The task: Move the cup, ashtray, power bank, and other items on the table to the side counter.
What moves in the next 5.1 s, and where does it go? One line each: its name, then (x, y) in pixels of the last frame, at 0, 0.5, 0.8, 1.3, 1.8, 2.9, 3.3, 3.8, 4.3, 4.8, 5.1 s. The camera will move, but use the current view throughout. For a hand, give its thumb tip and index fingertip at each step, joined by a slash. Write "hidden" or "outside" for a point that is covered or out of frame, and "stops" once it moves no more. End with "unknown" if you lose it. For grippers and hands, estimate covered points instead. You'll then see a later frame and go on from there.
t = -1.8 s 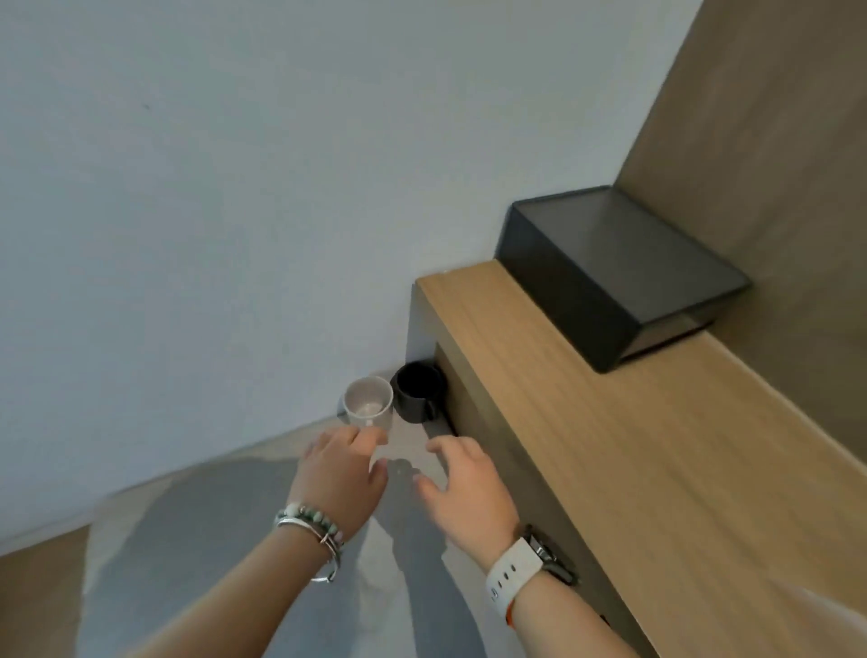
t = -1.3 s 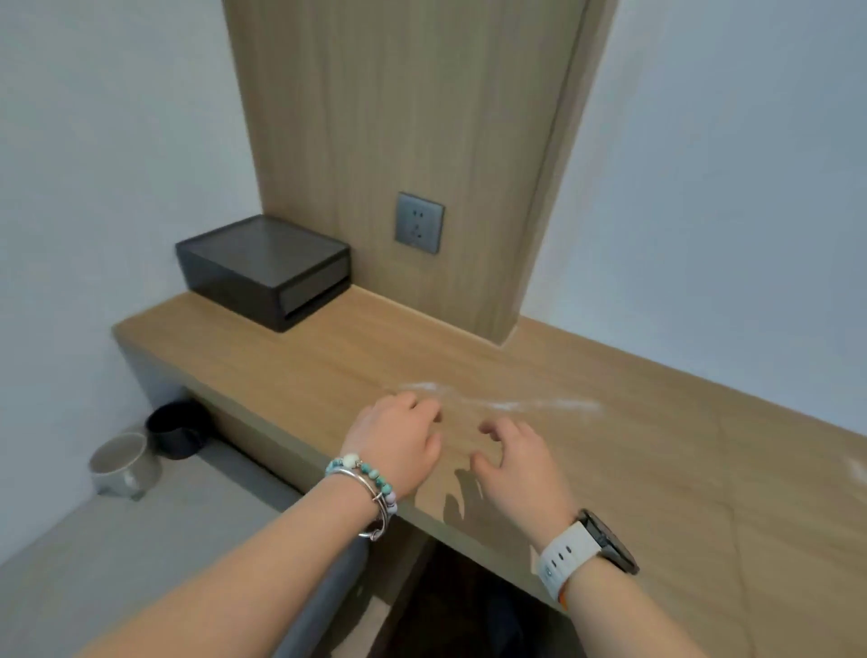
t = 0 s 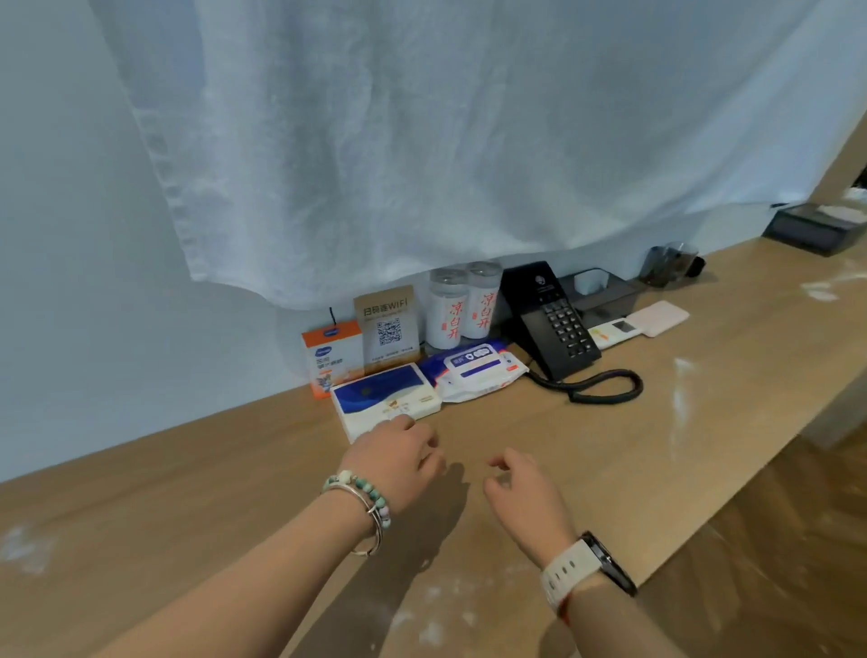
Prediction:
smoky gray glass cup: (658, 266) (658, 266) (658, 266) (658, 266) (659, 267) (715, 332) (778, 610) hidden hidden hidden hidden
clear glass cup: (680, 261) (680, 261) (680, 261) (680, 261) (677, 259) (713, 300) (726, 462) outside hidden hidden hidden
left hand: (447, 436)/(444, 429) (644, 355)/(634, 351) (662, 313)/(653, 311) (688, 272)/(680, 271) (680, 268)/(671, 255) (766, 329)/(758, 329) (845, 638)/outside unknown
right hand: (485, 470)/(480, 456) (673, 377)/(660, 371) (686, 333)/(675, 329) (701, 277)/(693, 270) (690, 261)/(677, 256) (733, 311)/(751, 299) (748, 463)/(760, 459) outside unknown

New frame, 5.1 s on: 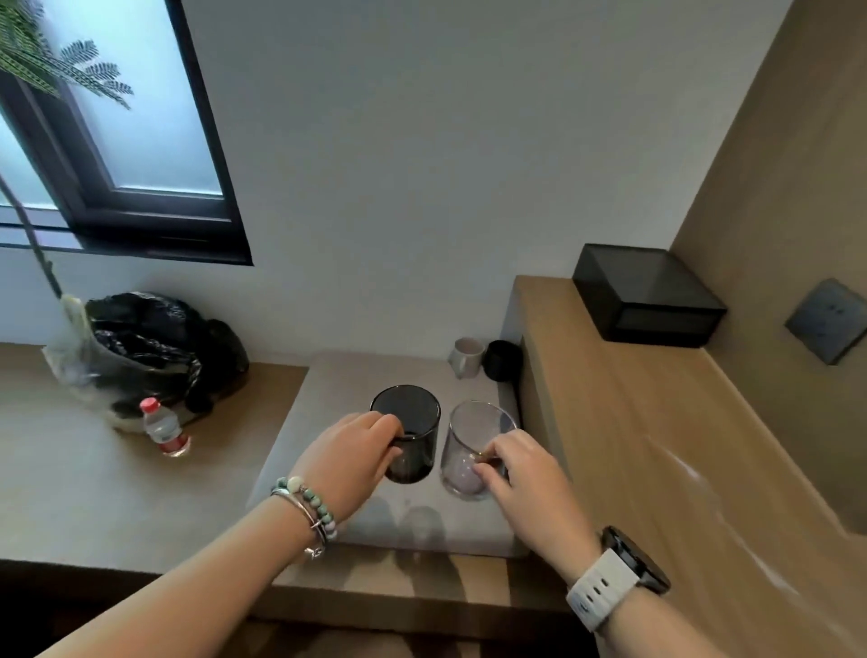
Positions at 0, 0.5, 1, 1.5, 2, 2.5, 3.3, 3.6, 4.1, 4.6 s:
smoky gray glass cup: (406, 431) (408, 338) (412, 328) (412, 347) (415, 344) hidden hidden hidden hidden hidden
clear glass cup: (475, 449) (449, 334) (437, 313) (438, 336) (439, 334) hidden hidden hidden hidden hidden
left hand: (400, 434)/(399, 425) (401, 359)/(400, 348) (404, 354)/(407, 335) (405, 374)/(406, 355) (413, 351)/(415, 346) (456, 282)/(458, 282) outside unknown
right hand: (471, 454)/(475, 456) (450, 348)/(452, 352) (435, 328)/(435, 332) (432, 350)/(435, 353) (436, 347)/(434, 344) (471, 287)/(472, 288) outside unknown

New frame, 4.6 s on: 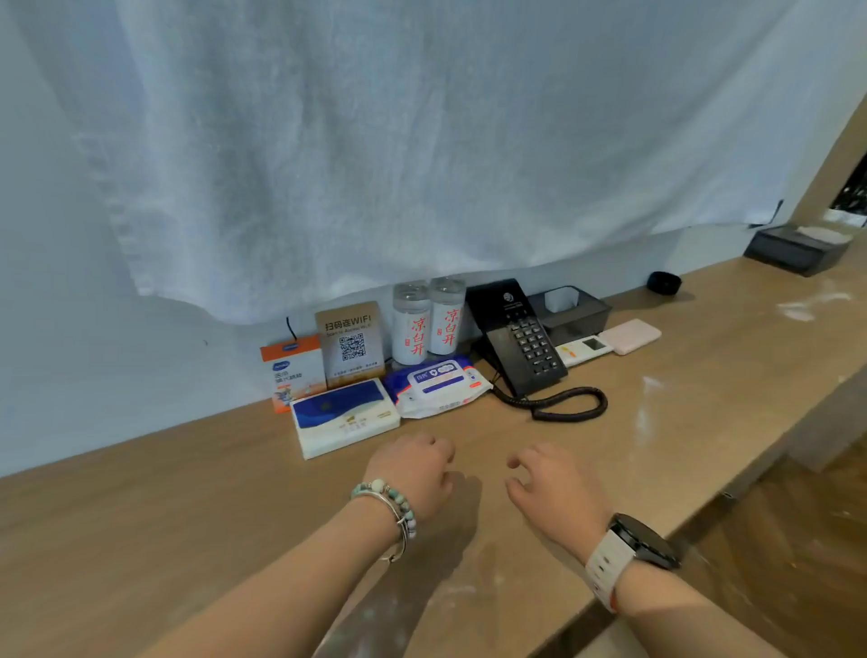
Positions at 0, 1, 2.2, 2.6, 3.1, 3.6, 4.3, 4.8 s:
black round ashtray: (664, 282) (664, 282) (657, 289) (657, 311) (624, 347) (613, 365) (656, 425) outside
pink power bank: (629, 335) (629, 335) (629, 335) (629, 335) (624, 337) (621, 348) (649, 366) (644, 564)
left hand: (457, 459)/(453, 445) (626, 325)/(618, 324) (642, 310)/(631, 310) (636, 306)/(637, 304) (613, 336)/(605, 340) (599, 356)/(592, 354) (656, 429)/(643, 430) outside
right hand: (505, 465)/(502, 451) (646, 335)/(637, 334) (662, 296)/(658, 294) (673, 317)/(664, 316) (642, 332)/(622, 307) (643, 354)/(621, 331) (654, 342)/(651, 369) (680, 569)/(652, 563)

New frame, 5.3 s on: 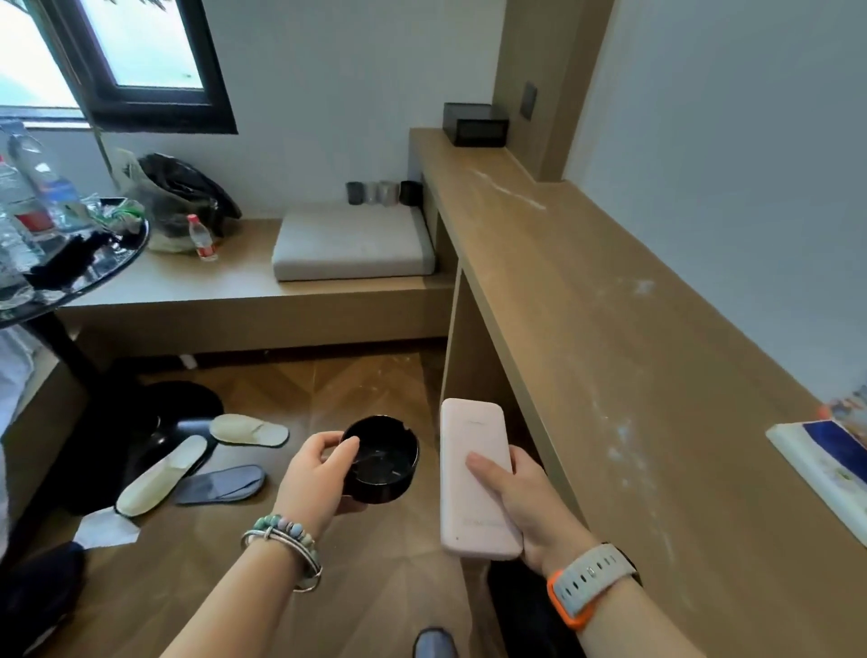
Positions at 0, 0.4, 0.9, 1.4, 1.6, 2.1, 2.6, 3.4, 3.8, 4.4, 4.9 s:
black round ashtray: (378, 459) (365, 307) (338, 232) (350, 188) (353, 177) (351, 172) (340, 197) stops
pink power bank: (478, 478) (436, 311) (385, 230) (385, 184) (387, 174) (376, 171) (365, 195) (372, 206) (383, 210) (409, 214) (414, 211)
left hand: (353, 436)/(356, 435) (348, 291)/(346, 293) (324, 220)/(322, 222) (340, 176)/(337, 181) (344, 169)/(342, 172) (344, 168)/(341, 166) (336, 195)/(332, 200) (336, 197)/(331, 206) (351, 207)/(350, 207) (369, 212)/(368, 209) (375, 208)/(374, 207)
right hand: (462, 452)/(473, 443) (426, 299)/(436, 299) (378, 222)/(386, 225) (381, 181)/(386, 183) (383, 173)/(388, 173) (373, 169)/(377, 173) (363, 195)/(366, 197) (370, 207)/(372, 207) (383, 210)/(387, 209) (401, 222)/(413, 219) (408, 218)/(415, 215)

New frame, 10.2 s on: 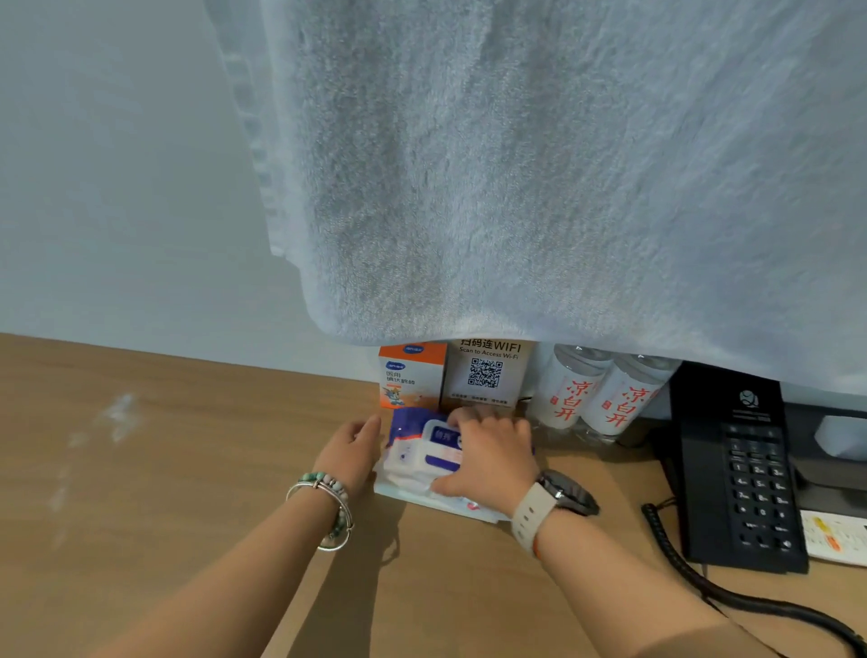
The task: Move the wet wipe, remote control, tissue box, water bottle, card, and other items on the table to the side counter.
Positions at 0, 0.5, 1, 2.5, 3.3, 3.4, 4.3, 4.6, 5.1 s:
blue and white wet wipes pack: (444, 459) (443, 462) (403, 450) hidden hidden hidden outside outside outside
flat blue and white tissue pack: (427, 501) (436, 504) hidden hidden hidden hidden hidden hidden outside
left hand: (376, 413)/(375, 423) (415, 439)/(390, 440) (376, 447)/(368, 450) unknown
right hand: (428, 476)/(448, 416) (484, 445)/(509, 464) (442, 439)/(449, 445) unknown

